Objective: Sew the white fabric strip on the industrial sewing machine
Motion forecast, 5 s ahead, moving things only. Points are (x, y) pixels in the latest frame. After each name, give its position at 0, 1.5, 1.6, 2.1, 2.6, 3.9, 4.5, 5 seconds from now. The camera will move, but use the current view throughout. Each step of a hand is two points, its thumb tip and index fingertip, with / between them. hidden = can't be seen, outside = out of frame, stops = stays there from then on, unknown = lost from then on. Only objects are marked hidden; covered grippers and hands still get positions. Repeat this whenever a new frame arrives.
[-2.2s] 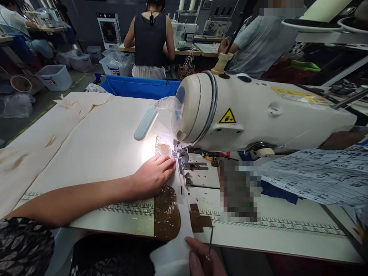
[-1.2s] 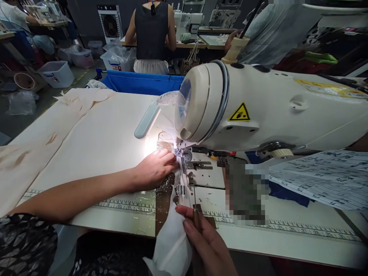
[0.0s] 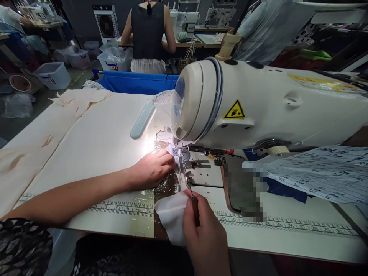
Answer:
white fabric piece: (174, 209) (162, 198) (162, 200) (170, 186) (170, 184) stops
wooden-handled awl: (194, 202) (176, 201) (173, 207) (189, 186) (188, 184) (187, 181) stops
left hand: (171, 168)/(174, 168) (170, 164)/(169, 165) (170, 160)/(171, 162) (172, 156)/(170, 161) (173, 156)/(170, 160) (173, 155)/(169, 160) (174, 161)/(172, 159) (175, 158)/(169, 161)
right hand: (189, 202)/(185, 192) (177, 209)/(168, 193) (178, 214)/(168, 197) (195, 190)/(187, 181) (192, 187)/(185, 177) (193, 186)/(186, 176) (195, 186)/(186, 175) (197, 186)/(187, 176)

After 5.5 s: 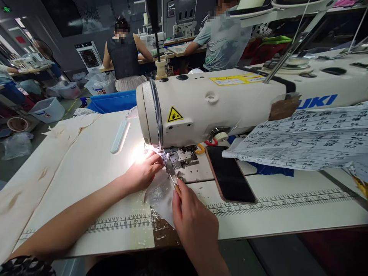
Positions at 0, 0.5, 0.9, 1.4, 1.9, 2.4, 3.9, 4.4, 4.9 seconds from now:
white fabric piece: (162, 193) (168, 206) (169, 212) (170, 207) (170, 202) (165, 191) (151, 158) (150, 155) (149, 148)
wooden-handled awl: (176, 186) (189, 221) (189, 220) (184, 207) (178, 202) (173, 196) (201, 201) (203, 201) (190, 201)
left hand: (156, 166)/(163, 169) (163, 175)/(167, 173) (158, 181)/(168, 172) (163, 185)/(168, 170) (164, 190)/(169, 175) (163, 187)/(166, 175) (163, 187)/(166, 177) (164, 188)/(167, 176) (163, 179)/(164, 175)
right hand: (182, 191)/(178, 182) (190, 230)/(187, 215) (192, 229)/(187, 214) (190, 213)/(183, 202) (185, 209)/(178, 196) (180, 201)/(172, 191) (192, 199)/(190, 194) (192, 200)/(193, 194) (183, 200)/(182, 191)

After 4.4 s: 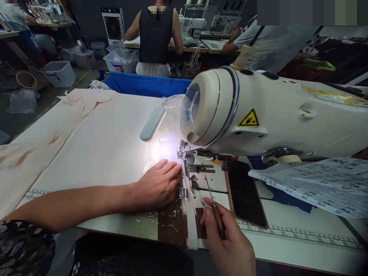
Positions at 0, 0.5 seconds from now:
wooden-handled awl: (216, 212) (206, 210)
left hand: (177, 187)/(181, 176) (178, 178)/(177, 173)

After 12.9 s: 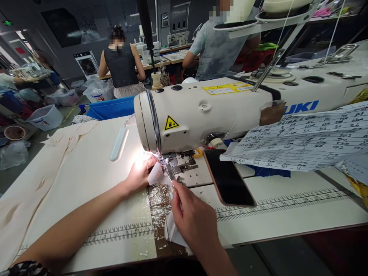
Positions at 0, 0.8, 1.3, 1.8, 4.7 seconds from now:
white fabric piece: (164, 186) (166, 187) (167, 187) (166, 186) (175, 232)
wooden-handled awl: (172, 184) (171, 182) (171, 181) (172, 181) (193, 225)
right hand: (179, 191)/(172, 182) (178, 191)/(171, 181) (178, 190)/(171, 180) (179, 191)/(172, 181) (186, 229)/(181, 221)

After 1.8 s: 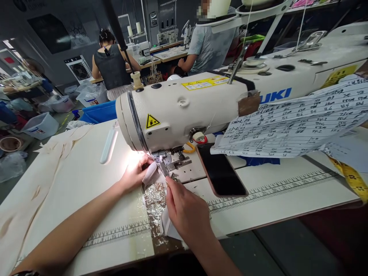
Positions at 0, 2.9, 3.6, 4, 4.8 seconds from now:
white fabric piece: (160, 184) (171, 228) (169, 227) (169, 226) (163, 211)
wooden-handled awl: (166, 178) (188, 219) (185, 215) (184, 211) (174, 194)
left hand: (157, 166)/(153, 169) (152, 174)/(158, 177) (151, 177)/(158, 178) (152, 177)/(159, 178) (152, 176)/(157, 173)
right hand: (173, 187)/(166, 178) (180, 223)/(177, 216) (177, 218)/(173, 208) (177, 213)/(174, 203) (170, 194)/(170, 188)

